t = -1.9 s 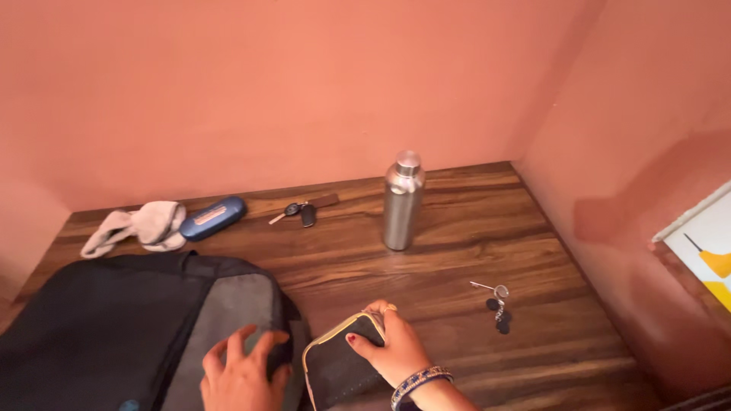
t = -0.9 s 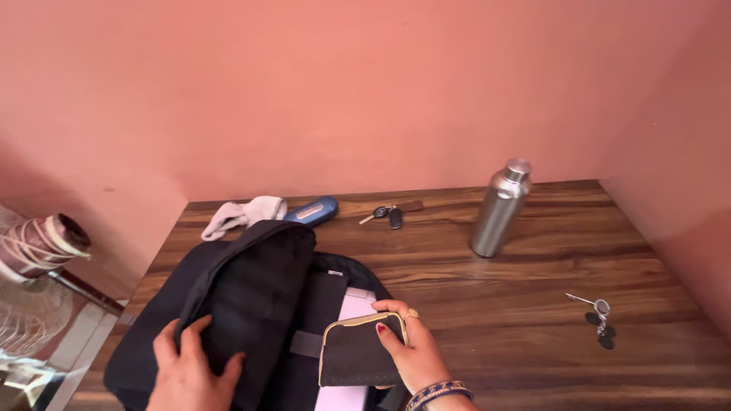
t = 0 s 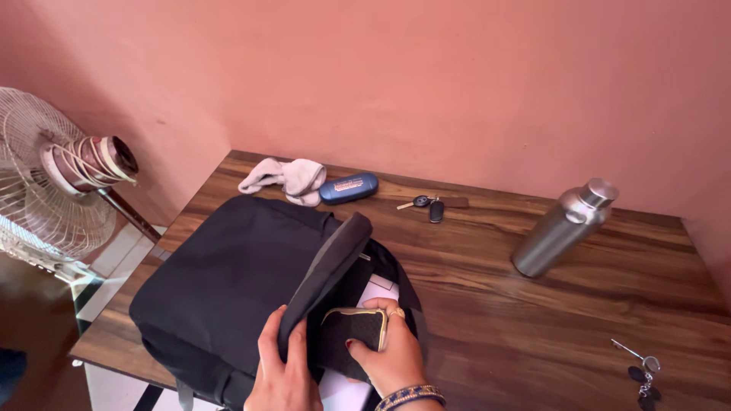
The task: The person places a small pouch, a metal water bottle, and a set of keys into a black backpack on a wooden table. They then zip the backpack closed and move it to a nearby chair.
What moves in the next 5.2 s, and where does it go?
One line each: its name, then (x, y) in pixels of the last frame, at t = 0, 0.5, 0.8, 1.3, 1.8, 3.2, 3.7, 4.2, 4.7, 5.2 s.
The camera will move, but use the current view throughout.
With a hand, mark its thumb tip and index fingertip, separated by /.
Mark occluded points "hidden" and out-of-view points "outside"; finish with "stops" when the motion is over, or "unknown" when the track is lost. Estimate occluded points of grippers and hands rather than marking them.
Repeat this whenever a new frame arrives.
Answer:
small black pouch with gold trim: (348, 337) (343, 342) (333, 341) (336, 338) (335, 320) (278, 335) (294, 333) (289, 348) (302, 347) hidden
left hand: (294, 382)/(300, 309) (313, 371)/(329, 317) (304, 367)/(322, 313) (301, 362)/(316, 305) (296, 357)/(309, 298) (268, 349)/(263, 308) (280, 362)/(286, 318) (296, 372)/(295, 320) (313, 363)/(308, 317) (324, 379)/(328, 315)
right hand: (351, 343)/(369, 310) (339, 348)/(352, 306) (323, 345)/(342, 311) (323, 348)/(312, 335) (327, 327)/(307, 320) (298, 406)/(291, 348) (317, 341)/(316, 302) (307, 334)/(308, 334) (316, 338)/(305, 335) (309, 346)/(299, 341)

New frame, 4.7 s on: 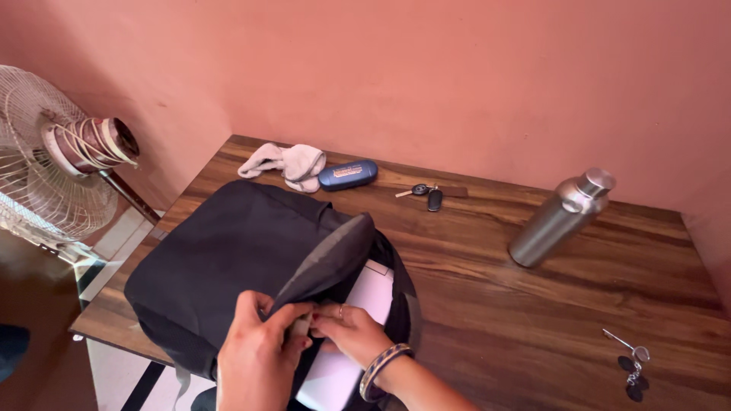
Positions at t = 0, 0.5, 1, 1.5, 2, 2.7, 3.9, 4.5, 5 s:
black and grey backpack: (254, 274) (260, 275) (260, 277) (257, 279) (255, 278) (258, 281) (265, 260) (255, 242) (251, 242)
left hand: (310, 342)/(307, 297) (321, 358)/(326, 296) (301, 361)/(337, 298) (316, 357)/(341, 302) (294, 338)/(306, 278) (299, 341)/(227, 333) (238, 348)/(245, 344) (274, 311)/(250, 316) (245, 323)/(247, 325)
right hand: (314, 319)/(304, 317) (307, 328)/(298, 322) (295, 328)/(285, 329) (314, 320)/(324, 327) (301, 345)/(309, 320) (316, 312)/(302, 315) (300, 272)/(343, 291) (264, 253)/(235, 264) (249, 252)/(241, 252)

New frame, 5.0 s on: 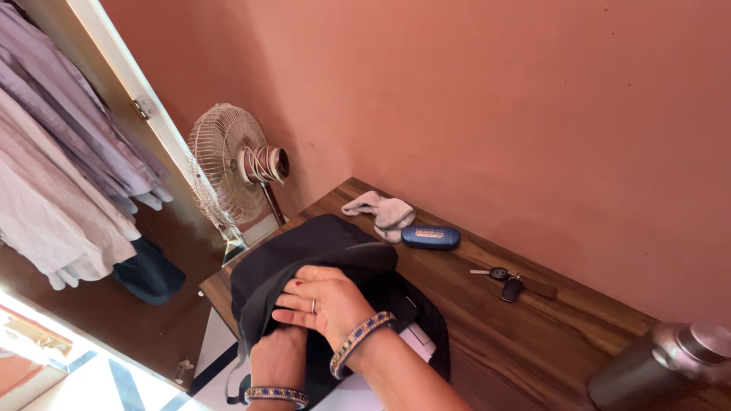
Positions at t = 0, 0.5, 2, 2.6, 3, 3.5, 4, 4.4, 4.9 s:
black and grey backpack: (314, 272) (314, 268) (310, 279) (319, 282) (327, 284) (333, 278) (349, 306) (367, 291) (367, 291)
left hand: (292, 337)/(294, 340) (302, 328)/(303, 323) (315, 322)/(316, 317) (321, 340)/(318, 329) (332, 331)/(326, 320) (351, 339)/(348, 322) outside/(403, 382) outside/(448, 391) outside
right hand: (298, 281)/(292, 279) (300, 280)/(292, 280) (312, 289)/(317, 301) (312, 294)/(322, 311) (288, 292)/(310, 295) (317, 281)/(330, 281) (426, 368)/(441, 377) outside outside

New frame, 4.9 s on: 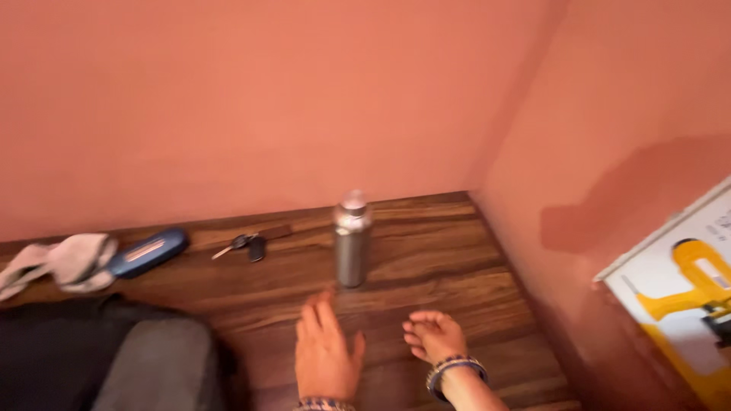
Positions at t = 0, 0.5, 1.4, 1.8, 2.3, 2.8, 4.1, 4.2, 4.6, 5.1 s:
black and grey backpack: (91, 365) (91, 365) (91, 365) (91, 365) (26, 372) outside (48, 348) stops
steel water bottle: (352, 241) (352, 241) (295, 267) (266, 280) (256, 297) (150, 319) hidden hidden hidden hidden
left hand: (360, 336)/(329, 284) (362, 197)/(338, 172) (282, 197)/(258, 178) (201, 298)/(188, 282) (102, 332)/(126, 302) (20, 328)/(34, 280) (211, 367)/(201, 321) (223, 362)/(205, 319) (367, 363)/(360, 328) (439, 352)/(442, 322)
right hand: (417, 325)/(414, 318) (365, 235)/(372, 183) (276, 290)/(267, 218) (259, 241)/(285, 225) (278, 267)/(336, 265) (185, 291)/(241, 288) (232, 344)/(231, 333) (264, 342)/(261, 331) (413, 340)/(409, 329) (436, 346)/(432, 330)

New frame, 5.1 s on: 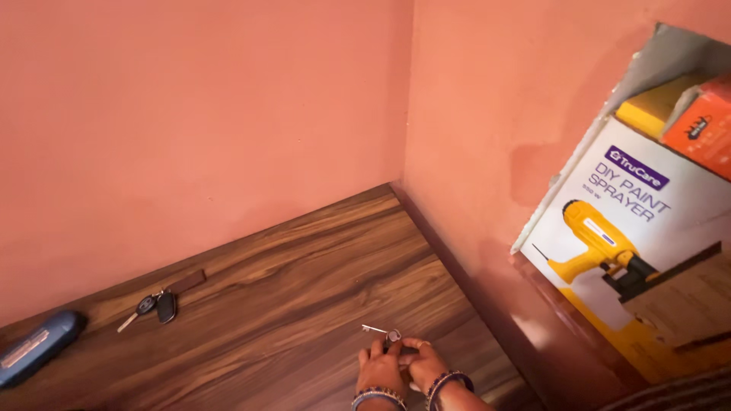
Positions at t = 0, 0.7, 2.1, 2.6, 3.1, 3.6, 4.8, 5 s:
silver key on ring with dark charms: (389, 337) (348, 370) outside outside outside outside outside hidden
left hand: (404, 374)/(402, 338) (337, 373)/(335, 356) outside outside outside outside outside outside
right hand: (407, 359)/(402, 341) (358, 341)/(349, 340) outside outside outside outside outside outside

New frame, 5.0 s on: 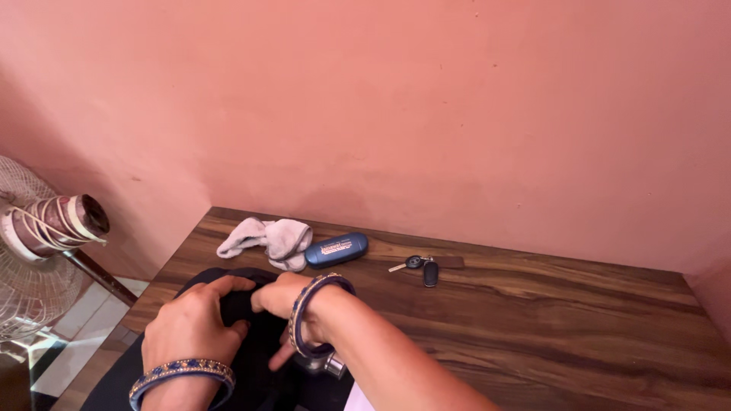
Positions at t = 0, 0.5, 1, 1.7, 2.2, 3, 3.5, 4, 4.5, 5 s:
black and grey backpack: (246, 360) (241, 361) (256, 350) (264, 315) (264, 315) (264, 315) (264, 315) (264, 315) (264, 315) (273, 331)
car key with black fob and brown strap: (427, 266) (427, 266) (427, 266) (427, 266) (434, 267) (432, 291) (444, 295) (467, 334) (468, 350) (421, 341)
left hand: (245, 328)/(246, 285) (239, 327)/(240, 288) (246, 324)/(255, 282) (417, 329)/(401, 302) (413, 295)/(410, 262) (433, 299)/(420, 279) (432, 292)/(419, 292) (460, 339)/(460, 328) (403, 387)/(409, 349) (279, 321)/(310, 307)
right hand: (253, 308)/(264, 303) (283, 315)/(276, 314) (321, 323)/(295, 322) (414, 287)/(407, 256) (438, 274)/(433, 257) (438, 277)/(435, 271) (451, 273)/(436, 287) (462, 298)/(451, 316) (470, 317)/(464, 328) (412, 320)/(409, 317)

